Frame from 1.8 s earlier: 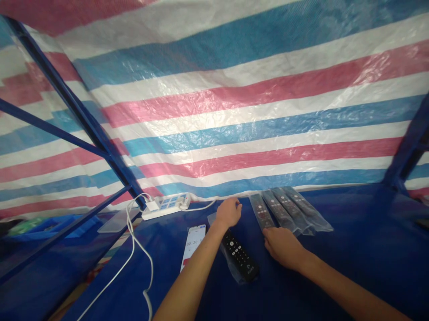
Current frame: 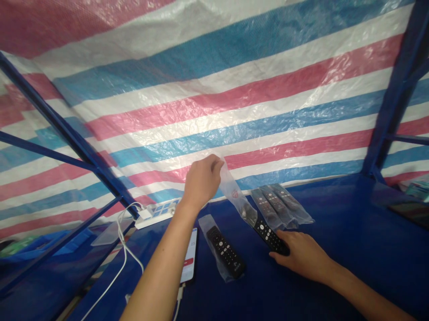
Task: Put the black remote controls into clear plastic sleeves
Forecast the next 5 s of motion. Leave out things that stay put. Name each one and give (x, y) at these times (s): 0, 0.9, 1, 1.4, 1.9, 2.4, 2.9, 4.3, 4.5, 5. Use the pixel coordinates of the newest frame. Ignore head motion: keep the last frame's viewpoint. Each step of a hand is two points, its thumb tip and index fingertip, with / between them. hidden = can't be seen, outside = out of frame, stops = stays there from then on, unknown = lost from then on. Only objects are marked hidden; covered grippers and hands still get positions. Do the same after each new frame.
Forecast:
black remote control: (266, 234) (247, 232) (241, 233) (242, 244) stops
black remote control: (265, 209) (265, 209) (265, 209) (265, 209) (263, 215) (266, 224) (267, 222) (274, 219) (278, 221) (256, 225)
clear plastic sleeve: (235, 193) (234, 235) (231, 239) (229, 234) stops
clear plastic sleeve: (266, 210) (266, 210) (266, 210) (266, 210) (262, 215) (266, 223) (267, 221) (237, 166) (243, 190) (242, 227)
left hand: (221, 161)/(221, 169) (220, 209)/(221, 214) (219, 210)/(221, 214) (217, 207)/(218, 210) (245, 202)/(244, 200) (252, 200)/(248, 198) (247, 196)/(248, 199) (215, 138)/(217, 142) (221, 164)/(220, 171) (229, 203)/(231, 207)
right hand: (273, 251)/(276, 245) (260, 248)/(267, 248) (254, 249)/(262, 249) (253, 233)/(265, 232) (272, 235)/(272, 243) (278, 229)/(288, 241) (281, 225)/(290, 239) (282, 238)/(287, 239) (282, 236)/(288, 238) (271, 244)/(277, 246)

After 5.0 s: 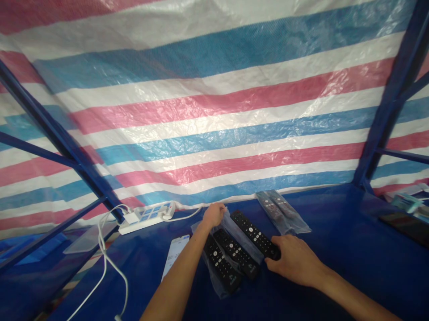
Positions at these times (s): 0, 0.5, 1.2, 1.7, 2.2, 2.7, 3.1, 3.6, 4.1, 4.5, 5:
black remote control: (273, 212) (273, 212) (272, 224) (280, 237) (280, 236) (280, 225) (282, 229) (294, 220) (277, 222) (265, 230) (272, 235)
clear plastic sleeve: (241, 237) (237, 232) (246, 230) stops
clear plastic sleeve: (274, 213) (274, 213) (272, 222) (282, 241) (282, 238) (277, 218) (277, 208) (252, 170) (258, 224) (252, 222) (242, 210)
left hand: (224, 209)/(227, 212) (224, 208)/(227, 210) (252, 205)/(251, 201) (262, 205)/(258, 204) (259, 203)/(258, 204) (260, 175)/(260, 178) (259, 163)/(259, 167) (221, 146)/(224, 151) (237, 202)/(238, 204) (237, 204)/(238, 207) (240, 199)/(239, 199)
right hand: (269, 255)/(275, 256) (260, 250)/(269, 251) (283, 247)/(282, 257) (291, 236)/(298, 249) (293, 234)/(301, 248) (290, 243)/(295, 240) (288, 253)/(293, 249) (297, 239)/(300, 240) (289, 242)/(294, 243) (278, 247)/(283, 249) (292, 220)/(297, 220)

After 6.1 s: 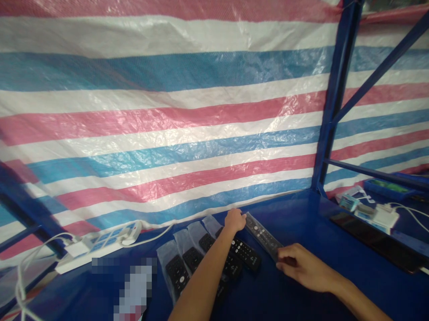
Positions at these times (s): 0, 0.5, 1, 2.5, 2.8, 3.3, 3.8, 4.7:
black remote control: (263, 236) (267, 238) (270, 230) (252, 222) (248, 233) (250, 234) (261, 220) (290, 247)
clear plastic sleeve: (263, 236) (269, 240) (268, 228) (239, 225) (233, 224) (227, 221) (235, 224) (236, 222)
left hand: (245, 213)/(242, 214) (244, 211)/(242, 212) (246, 194)/(247, 195) (222, 205)/(220, 207) (220, 208)/(218, 206) (243, 239)/(243, 244) (260, 241)/(256, 241) (246, 233)/(249, 238)
right hand: (278, 261)/(290, 271) (279, 241)/(293, 256) (284, 234)/(289, 245) (266, 238)/(270, 239) (260, 244)/(264, 240) (259, 245)/(264, 240) (268, 232)/(275, 235) (306, 260)/(313, 262)

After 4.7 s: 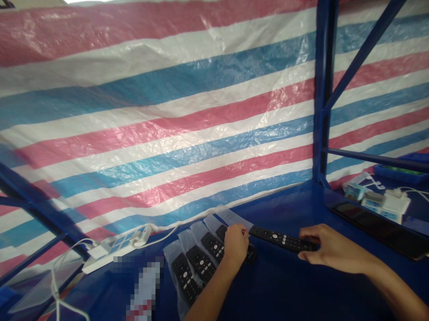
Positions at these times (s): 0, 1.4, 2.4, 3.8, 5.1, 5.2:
black remote control: (223, 233) (223, 233) (223, 233) (219, 246) (247, 245) (249, 245)
black remote control: (283, 241) (257, 231) (249, 229) (262, 217) stops
clear plastic sleeve: (234, 219) (245, 224) (248, 229) (262, 218) stops
left hand: (244, 230)/(248, 234) (263, 237)/(271, 246) (240, 268)/(244, 260) (233, 265)/(237, 261) (236, 250)/(242, 252) (235, 248)/(241, 250)
right hand: (299, 252)/(307, 254) (271, 244)/(277, 247) (258, 242)/(266, 240) (244, 254)/(252, 246) (272, 250)/(279, 252) (277, 251)/(283, 253)

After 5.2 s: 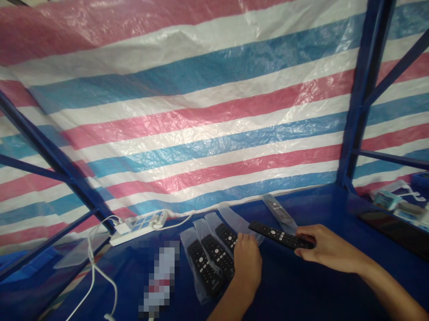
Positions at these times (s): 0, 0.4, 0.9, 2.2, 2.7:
black remote control: (280, 236) (288, 247) (285, 244) (274, 242) (262, 239)
left hand: (250, 241)/(255, 244) (244, 234)/(250, 240) (246, 235)/(253, 239) (241, 234)/(249, 236) (256, 244)/(265, 248)
right hand: (297, 248)/(303, 252) (313, 259)/(320, 258) (307, 258)/(313, 257) (286, 257)/(292, 256) (272, 254)/(280, 255)

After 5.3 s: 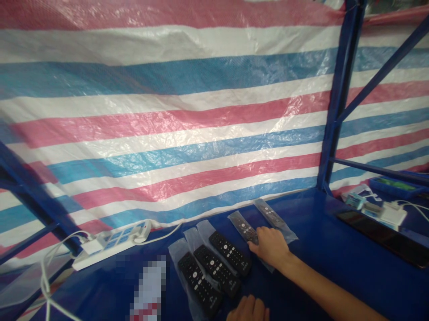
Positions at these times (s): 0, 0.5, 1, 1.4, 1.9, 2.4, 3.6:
black remote control: (230, 252) (230, 252) (230, 252) (225, 252) (226, 250) (250, 238) (262, 254)
black remote control: (247, 231) (252, 216) (259, 220) stops
clear plastic sleeve: (216, 239) (216, 239) (216, 239) (216, 239) (213, 241) (229, 233) (224, 228)
clear plastic sleeve: (246, 230) (252, 216) (260, 221) stops
right hand: (251, 239)/(258, 237) (255, 224)/(262, 225) (241, 245)/(249, 243) (238, 262)/(243, 258) (241, 263)/(246, 256) (262, 251)/(268, 252) (281, 270)/(287, 269)

